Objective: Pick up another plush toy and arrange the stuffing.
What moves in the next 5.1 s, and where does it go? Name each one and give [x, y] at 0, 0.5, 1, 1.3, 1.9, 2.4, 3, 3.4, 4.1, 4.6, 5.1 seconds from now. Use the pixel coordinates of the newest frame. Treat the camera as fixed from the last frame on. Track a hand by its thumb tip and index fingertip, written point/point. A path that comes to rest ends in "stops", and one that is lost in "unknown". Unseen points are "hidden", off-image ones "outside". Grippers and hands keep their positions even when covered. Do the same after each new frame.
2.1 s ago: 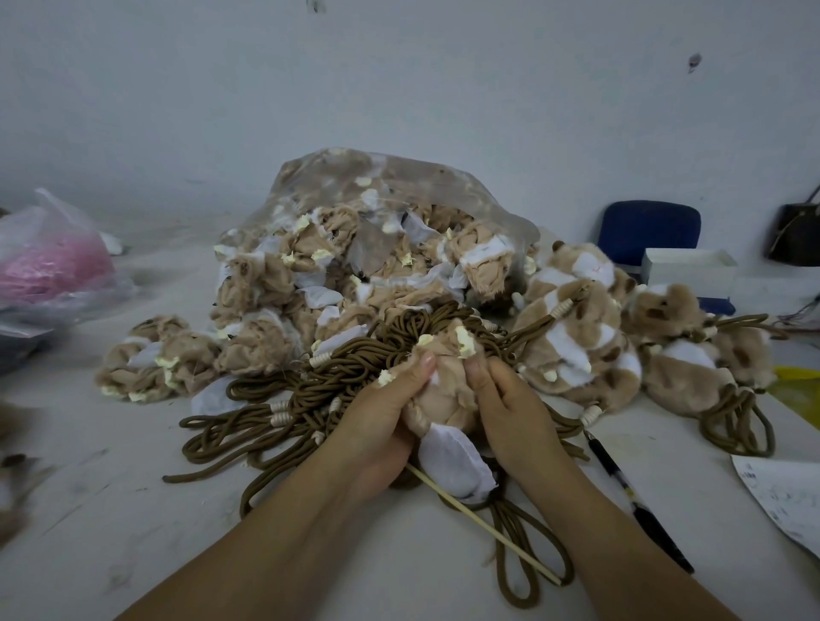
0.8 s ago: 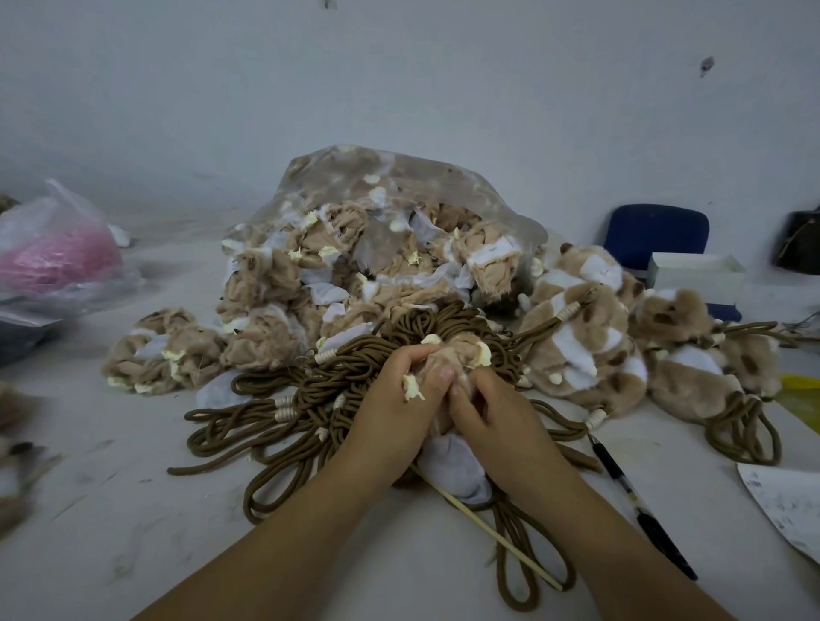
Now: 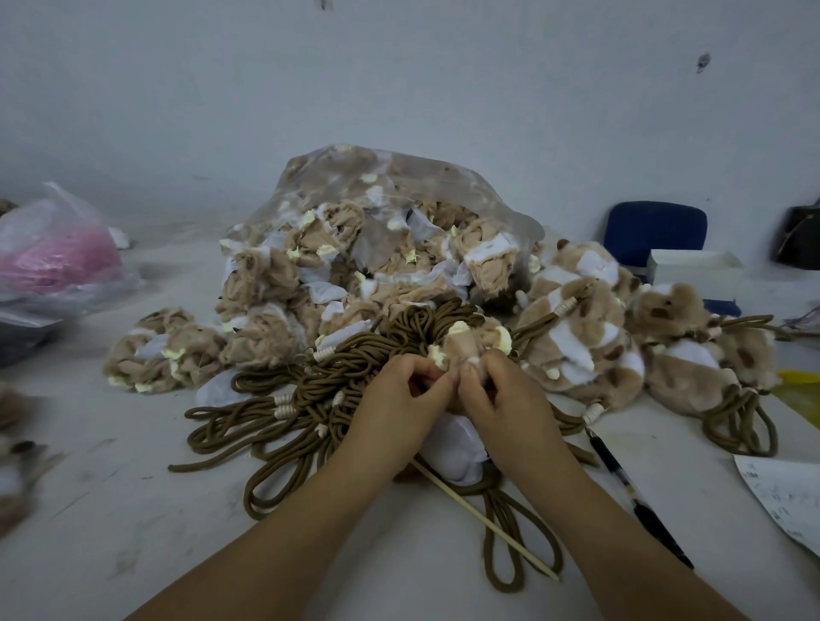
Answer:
tan and white plush toy: [461, 378] [450, 376] [450, 381] [445, 387] [439, 383] [440, 409] [430, 397] [442, 385] [437, 400] [478, 389] [477, 397]
left hand: [459, 368]/[449, 379] [442, 365]/[431, 372] [447, 382]/[451, 352] [443, 384]/[438, 380] [437, 389]/[413, 364] [456, 397]/[458, 369] [430, 395]/[414, 382] [417, 417]/[398, 380] [423, 389]/[407, 374] [445, 366]/[445, 351] [452, 374]/[474, 362]
right hand: [463, 368]/[482, 396] [453, 364]/[464, 390] [441, 378]/[461, 399] [438, 383]/[464, 408] [443, 379]/[470, 405] [440, 389]/[449, 392] [438, 390]/[463, 412] [483, 360]/[480, 388] [422, 372]/[416, 391] [480, 346]/[460, 348] [465, 370]/[452, 371]

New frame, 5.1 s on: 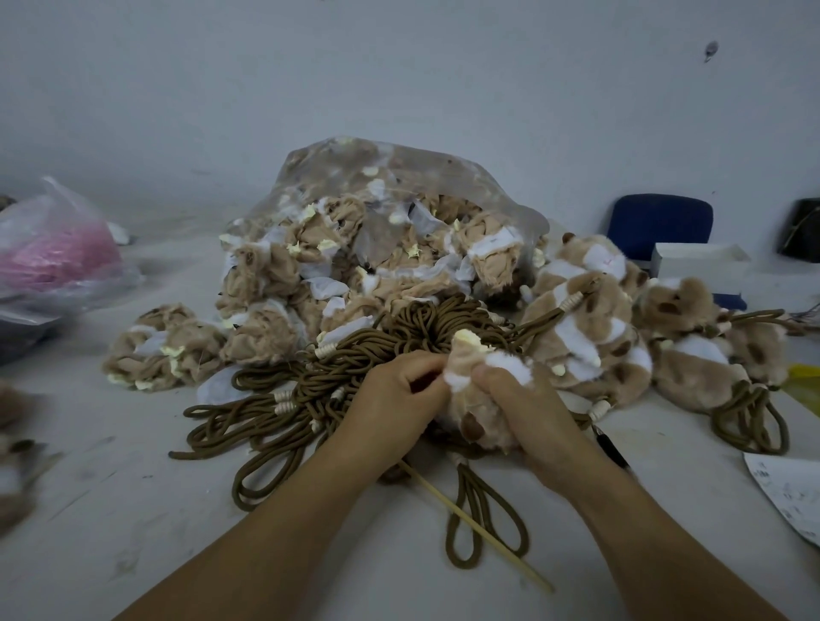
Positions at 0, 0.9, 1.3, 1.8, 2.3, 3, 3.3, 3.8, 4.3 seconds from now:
tan and white plush toy: [482, 394] [478, 387] [483, 377] [481, 378] [411, 325] [434, 334] [421, 332] [447, 342] [428, 339]
left hand: [456, 370]/[479, 359] [447, 361]/[449, 382] [454, 356]/[464, 357] [492, 406]/[475, 334] [417, 325]/[423, 315] [438, 344]/[447, 333] [423, 339]/[435, 346] [445, 356]/[462, 373] [415, 336]/[439, 365]
right hand: [469, 367]/[456, 367] [519, 332]/[487, 371] [507, 349]/[491, 349] [523, 327]/[481, 356] [435, 368]/[447, 374] [459, 370]/[467, 385] [439, 363]/[458, 379] [452, 375]/[466, 378] [450, 380]/[432, 365]

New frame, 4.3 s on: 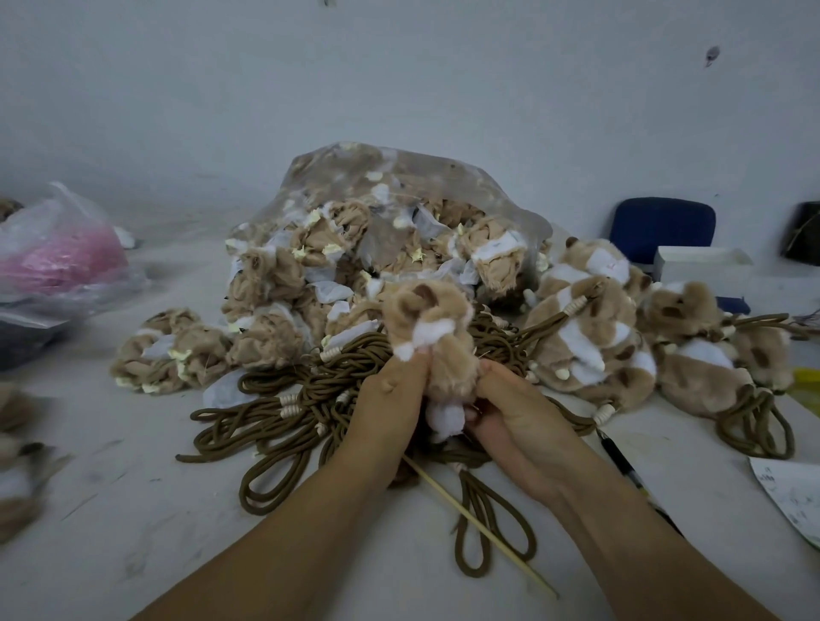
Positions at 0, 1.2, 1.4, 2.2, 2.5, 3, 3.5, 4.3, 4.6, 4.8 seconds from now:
tan and white plush toy: [433, 343] [418, 352] [431, 358] [423, 359] [433, 351] [434, 349] [450, 353] [442, 352] stops
left hand: [421, 340]/[445, 368] [449, 361]/[446, 345] [463, 367]/[457, 345] [405, 338]/[428, 332] [459, 353]/[479, 355] [453, 363]/[457, 352] [457, 379]/[458, 372] [446, 364]/[449, 354] [462, 369]/[462, 360] [457, 370]/[460, 357]
right hand: [455, 384]/[437, 369] [445, 393]/[460, 389] [466, 384]/[473, 388] [457, 371]/[447, 374] [462, 367]/[476, 370] [465, 371]/[463, 379] [487, 376]/[470, 375] [465, 367]/[448, 361] [464, 368]/[472, 349] [472, 362]/[469, 354]

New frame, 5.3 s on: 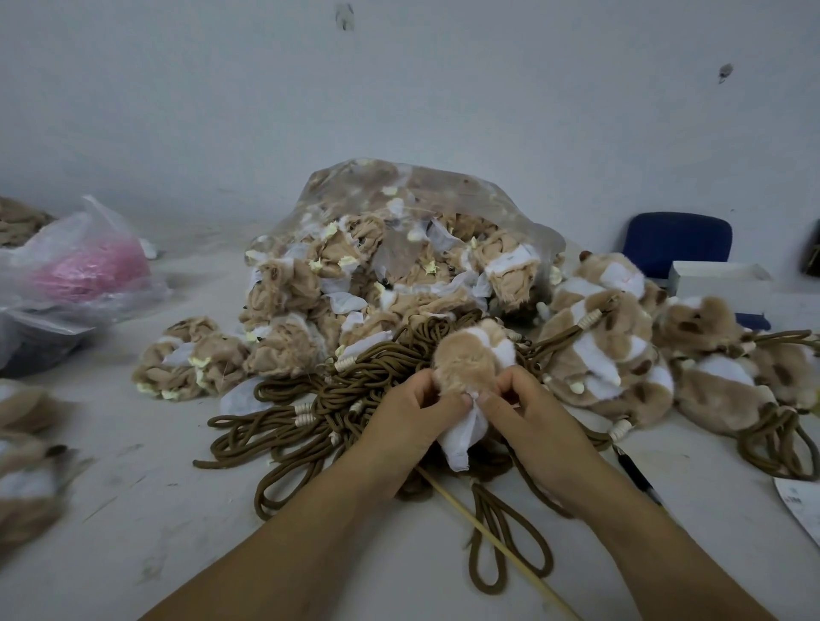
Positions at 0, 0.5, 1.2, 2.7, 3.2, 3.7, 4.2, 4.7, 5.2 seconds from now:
tan and white plush toy: [470, 371] [470, 376] [477, 385] [458, 371] [481, 378] [462, 390] [490, 377] [485, 383] [480, 382]
left hand: [472, 394]/[471, 383] [460, 389]/[466, 379] [457, 360]/[458, 357] [450, 364]/[440, 370] [474, 373]/[487, 387] [450, 385]/[446, 395] [465, 380]/[474, 360] [465, 361]/[463, 365] [469, 371]/[461, 369]
right hand: [477, 390]/[491, 409] [466, 392]/[482, 401] [492, 371]/[482, 390] [459, 392]/[491, 398] [484, 386]/[505, 407] [459, 415]/[485, 428] [491, 382]/[502, 410] [498, 370]/[474, 373] [481, 385]/[476, 417]

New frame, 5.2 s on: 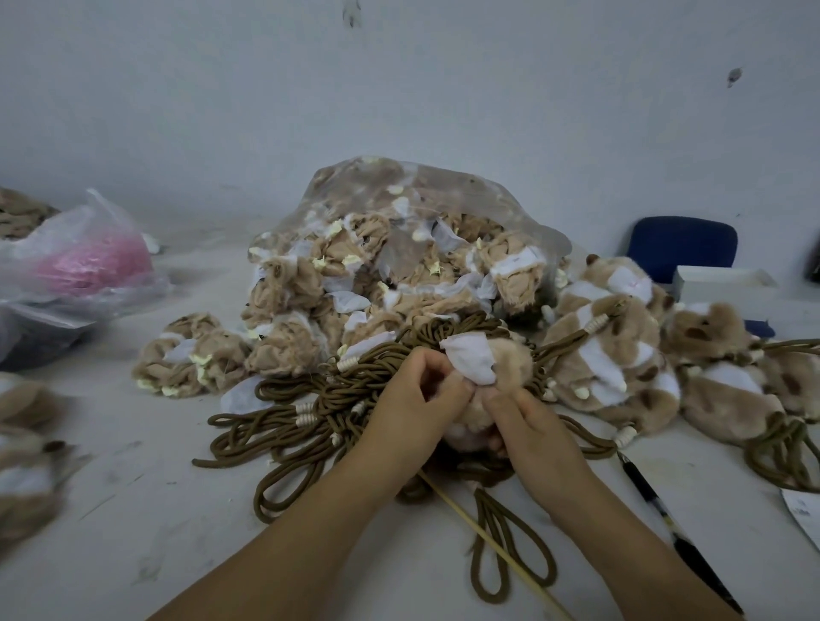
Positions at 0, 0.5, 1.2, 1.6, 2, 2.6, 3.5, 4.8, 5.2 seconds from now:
tan and white plush toy: [484, 387] [496, 393] [477, 412] [484, 406] [476, 409] [487, 421] [488, 437] stops
left hand: [474, 375]/[466, 373] [473, 377]/[477, 379] [453, 363]/[450, 365] [477, 380]/[466, 391] [466, 378]/[466, 387] [469, 361]/[484, 380] [467, 368]/[472, 385] [467, 392]/[453, 401] [473, 392]/[464, 409]
right hand: [486, 390]/[480, 421] [472, 385]/[511, 319] [489, 386]/[484, 388] [495, 380]/[484, 378] [479, 386]/[467, 356] [524, 349]/[487, 351] [492, 370]/[480, 395] [478, 395]/[490, 394] [481, 396]/[494, 390]

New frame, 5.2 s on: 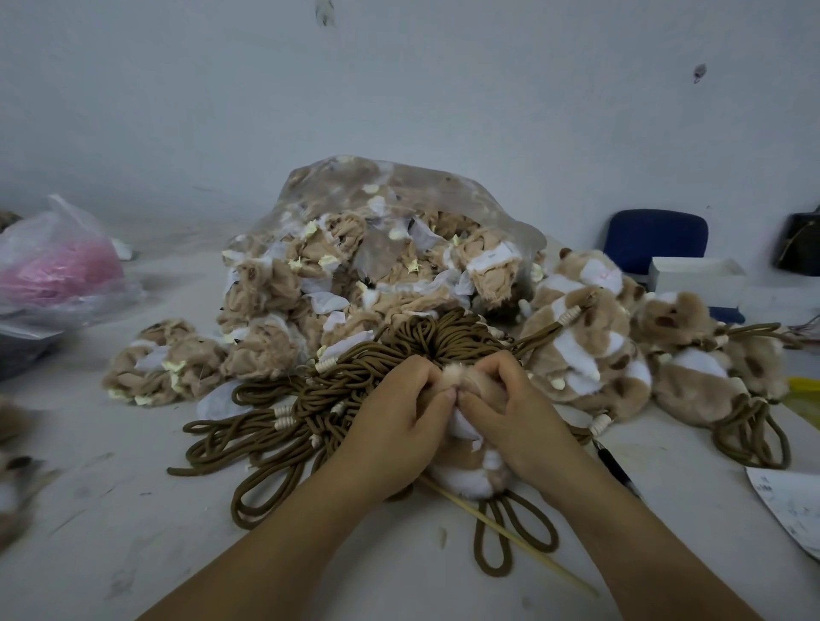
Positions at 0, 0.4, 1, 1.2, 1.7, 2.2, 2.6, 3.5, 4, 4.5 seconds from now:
tan and white plush toy: [465, 429] [464, 428] [447, 432] [440, 429] [441, 433] [480, 401] [481, 411] [470, 421] [447, 409] [454, 414]
left hand: [449, 387]/[440, 404] [481, 396]/[459, 375] [445, 389]/[453, 375] [430, 371]/[434, 370] [433, 370]/[414, 390] [441, 379]/[440, 356] [461, 396]/[456, 379] [471, 401]/[445, 334] [425, 367]/[429, 350] [444, 374]/[449, 350]
right hand: [458, 391]/[470, 384] [466, 375]/[480, 396] [441, 397]/[460, 417] [439, 389]/[449, 391] [451, 395]/[442, 392] [508, 347]/[493, 348] [496, 356]/[482, 366] [489, 358]/[468, 374] [461, 373]/[467, 370] [456, 392]/[474, 399]

